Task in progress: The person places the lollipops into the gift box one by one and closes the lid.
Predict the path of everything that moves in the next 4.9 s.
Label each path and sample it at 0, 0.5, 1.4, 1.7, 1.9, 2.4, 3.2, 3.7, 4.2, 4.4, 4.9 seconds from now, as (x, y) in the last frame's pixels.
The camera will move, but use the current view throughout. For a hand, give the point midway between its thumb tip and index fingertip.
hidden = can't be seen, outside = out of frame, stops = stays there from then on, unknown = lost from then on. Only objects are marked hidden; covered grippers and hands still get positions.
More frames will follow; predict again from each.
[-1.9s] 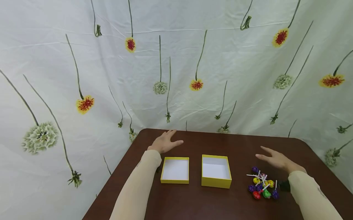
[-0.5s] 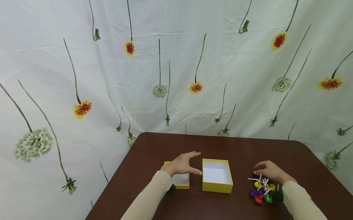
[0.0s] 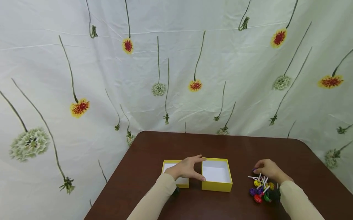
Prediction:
purple lollipop: (255, 170) (252, 168) (249, 159) (239, 155) (235, 155) (221, 160) (210, 171) (207, 176) stops
right hand: (247, 169) (245, 167) (240, 158) (231, 154) (226, 155) (213, 159) (201, 171) (200, 178) (200, 178) (200, 178) (205, 169)

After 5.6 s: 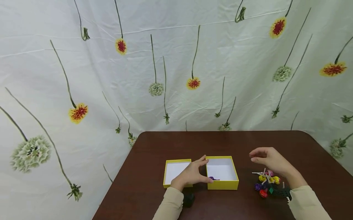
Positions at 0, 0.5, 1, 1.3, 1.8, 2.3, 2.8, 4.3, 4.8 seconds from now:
pink lollipop: (270, 173) (270, 173) (270, 173) (269, 173) (270, 171) (269, 164) (268, 157) (236, 152) (226, 156)
right hand: (242, 157) (259, 163) (261, 169) (260, 170) (261, 169) (259, 162) (257, 155) (228, 151) (217, 156)

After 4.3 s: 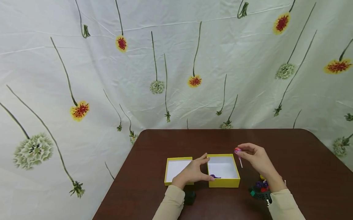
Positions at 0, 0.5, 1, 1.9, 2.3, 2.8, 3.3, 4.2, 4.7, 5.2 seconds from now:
pink lollipop: (238, 150) (227, 154) (217, 162) (212, 168) (212, 170) (212, 173) stops
right hand: (229, 149) (218, 154) (208, 161) (203, 168) (202, 171) (203, 174) (203, 171) (223, 156) (251, 157) (265, 167)

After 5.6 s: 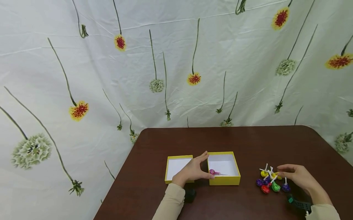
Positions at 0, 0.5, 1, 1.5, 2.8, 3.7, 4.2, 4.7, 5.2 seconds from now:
yellow lollipop: (279, 175) (278, 173) (279, 171) (279, 166) (266, 152) (236, 151) (226, 152) (217, 157) (214, 160)
right hand: (269, 169) (268, 172) (269, 170) (270, 164) (257, 149) (227, 149) (217, 151) (209, 156) (205, 159)

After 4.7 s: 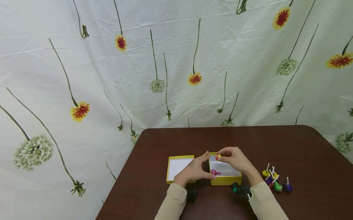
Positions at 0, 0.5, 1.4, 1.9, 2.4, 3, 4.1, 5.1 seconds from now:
yellow lollipop: (218, 157) (215, 160) (213, 164) stops
right hand: (210, 156) (207, 159) (204, 164) (204, 167) (204, 167) (208, 156) (271, 156) (276, 183)

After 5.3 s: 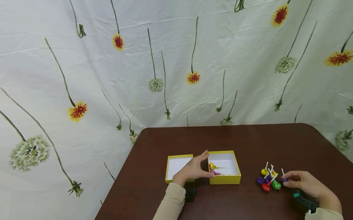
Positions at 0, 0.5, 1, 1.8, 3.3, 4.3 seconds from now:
purple lollipop: (285, 180) (282, 165) (276, 156) (244, 149) (213, 164) (213, 167)
right hand: (274, 179) (272, 164) (264, 155) (236, 147) (204, 166) (204, 166)

